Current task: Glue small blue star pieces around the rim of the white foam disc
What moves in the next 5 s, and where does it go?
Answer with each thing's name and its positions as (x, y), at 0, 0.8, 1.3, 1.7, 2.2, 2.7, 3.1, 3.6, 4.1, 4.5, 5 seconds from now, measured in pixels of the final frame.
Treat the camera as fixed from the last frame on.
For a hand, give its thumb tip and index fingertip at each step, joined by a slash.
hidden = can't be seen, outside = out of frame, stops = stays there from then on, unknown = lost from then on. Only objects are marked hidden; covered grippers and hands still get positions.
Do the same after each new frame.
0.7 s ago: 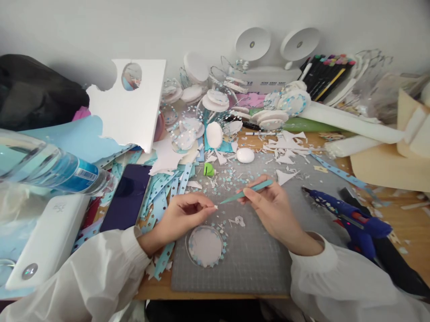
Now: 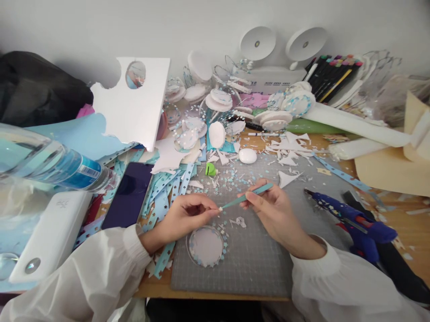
teal tweezers: (247, 196) (204, 234) (187, 230) (186, 231) (187, 235) (191, 234) (194, 236) (195, 234) (196, 202) (196, 190) (197, 199)
blue hot glue gun: (353, 217) (353, 217) (353, 217) (354, 218) (301, 184) (264, 194) (263, 194) (261, 194) (271, 199) (273, 203) (266, 206)
tiny white star piece: (220, 209) hidden hidden hidden hidden (217, 203) (219, 206) (221, 205) (198, 168) hidden hidden
left hand: (219, 212)/(219, 215) (208, 207)/(197, 221) (207, 207)/(201, 223) (207, 211)/(199, 226) (208, 217)/(198, 231) (211, 218)/(195, 230) (213, 221)/(198, 233) (214, 219)/(200, 233) (198, 183)/(203, 198) (209, 194)/(208, 197) (216, 207)/(213, 214)
right hand: (248, 193)/(252, 193) (201, 242)/(197, 239) unknown

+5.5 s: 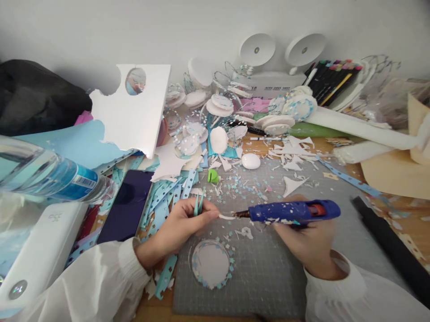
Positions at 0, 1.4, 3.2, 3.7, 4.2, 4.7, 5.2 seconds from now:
teal tweezers: (199, 205) (203, 215) (198, 203) (197, 203) (199, 206) (201, 208) (199, 205)
blue hot glue gun: (290, 213) (285, 237) (335, 188) (386, 236) stops
thin white scrap strip: (227, 217) hidden hidden hidden hidden (220, 217) (231, 206)
left hand: (219, 212)/(214, 222) (225, 228)/(222, 233) (220, 221)/(211, 215) (215, 213)/(202, 219) (218, 220)/(209, 218) (215, 221)/(218, 217) (213, 216)/(215, 213)
right hand: (272, 213)/(280, 217) (264, 223)/(279, 230) (302, 196)/(315, 213) (356, 238)/(376, 248) unknown

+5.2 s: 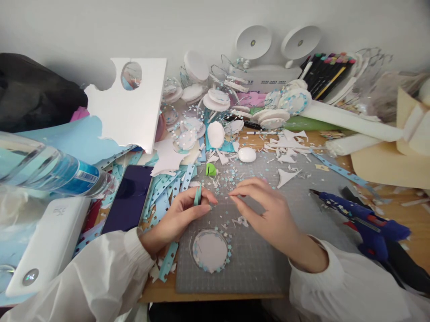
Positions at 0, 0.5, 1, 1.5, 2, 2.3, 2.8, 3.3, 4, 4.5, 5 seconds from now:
teal tweezers: (198, 196) (198, 195) (197, 196) (198, 195) (197, 196) (198, 195) (198, 206) (220, 196) (248, 183) (250, 186) (241, 196)
thin white scrap strip: (228, 196) (230, 199) (233, 199) (233, 200) (242, 206) (235, 213) stops
left hand: (210, 206)/(213, 203) (210, 206)/(212, 203) (209, 206)/(212, 204) (209, 206)/(212, 204) (210, 205)/(213, 204) (209, 206)/(212, 205) (200, 188)/(217, 192) (199, 184)/(214, 182) (191, 185)/(177, 209) (187, 183)/(174, 210) (183, 182)/(174, 210)
right hand: (236, 197)/(231, 199) (237, 198)/(232, 202) (246, 208)/(235, 201) (254, 213)/(238, 209) (255, 209)/(254, 211) (255, 202)/(255, 201) (231, 209)/(218, 209) (201, 207)/(194, 206) (242, 185)/(245, 183) (243, 188)/(244, 188) (235, 197)/(236, 199)

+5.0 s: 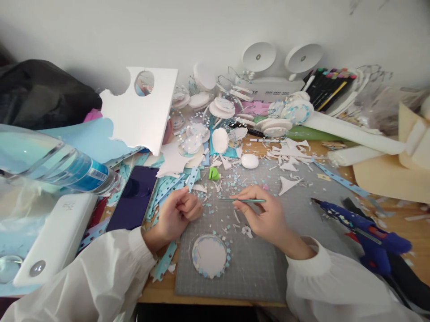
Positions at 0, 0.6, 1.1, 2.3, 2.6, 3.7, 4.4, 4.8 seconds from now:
teal tweezers: (243, 200) (233, 214) (242, 205) (236, 218) (239, 212) (247, 200) (234, 213) (238, 214)
left hand: (189, 183)/(178, 210) (193, 187)/(179, 210) (194, 188)/(180, 210) (193, 189)/(180, 212) (194, 189)/(179, 211) (199, 190)/(195, 206) stops
right hand: (237, 201)/(238, 203) (227, 216)/(227, 218) (235, 207)/(237, 209) (229, 218)/(227, 221) (232, 215)/(232, 216) (242, 201)/(247, 202) (228, 214)/(227, 217) (231, 215)/(232, 217)

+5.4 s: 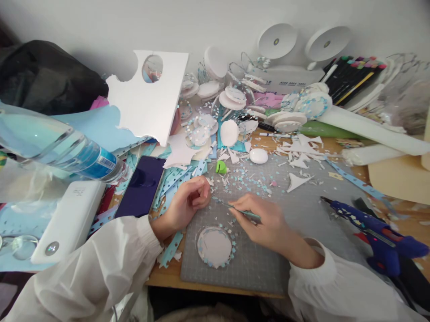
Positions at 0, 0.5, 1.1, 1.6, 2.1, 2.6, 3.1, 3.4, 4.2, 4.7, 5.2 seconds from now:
teal tweezers: (242, 213) (256, 190) (252, 192) (259, 190) (257, 197) (263, 194) (264, 193) (264, 193) (261, 200) (259, 197) (260, 195)
left hand: (205, 180)/(204, 198) (212, 186)/(215, 191) (225, 198)/(222, 201) (221, 194)/(212, 194) (220, 192)/(217, 195) (221, 195)/(215, 189) (224, 198)/(211, 202) (225, 201)/(222, 193) (222, 194)/(224, 198) (221, 193)/(223, 198) (226, 196)/(225, 200)
right hand: (235, 211)/(234, 214) (252, 190)/(258, 192) (252, 190)/(257, 193) (260, 188)/(267, 192) (256, 196)/(264, 200) (262, 192)/(269, 194) (263, 193)/(270, 194) (263, 192)/(270, 194) (258, 199)/(267, 204) (257, 197)/(265, 199) (258, 195)/(266, 197)

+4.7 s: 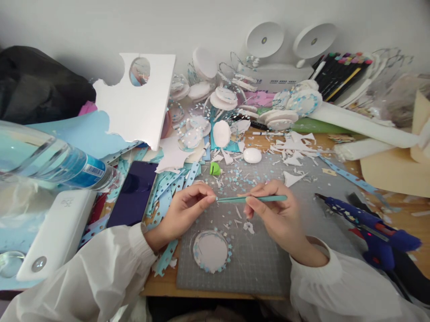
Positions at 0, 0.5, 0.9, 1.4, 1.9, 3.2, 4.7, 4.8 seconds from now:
teal tweezers: (252, 199) (252, 198) (281, 211) (205, 233) (185, 231) (194, 234) (199, 233) (200, 231)
blue hot glue gun: (369, 224) (369, 224) (369, 224) (369, 224) (369, 224) (267, 194) (357, 234) (357, 234)
left hand: (214, 197)/(216, 202) (218, 200)/(218, 204) (211, 196)/(213, 207) (212, 204)/(208, 222) (211, 206)/(196, 227) (218, 219)/(199, 235) (211, 204)/(209, 225) (211, 202)/(209, 223)
right hand: (250, 199)/(258, 201) (251, 197)/(258, 199) (258, 202)/(263, 207) (215, 245)/(202, 246) unknown

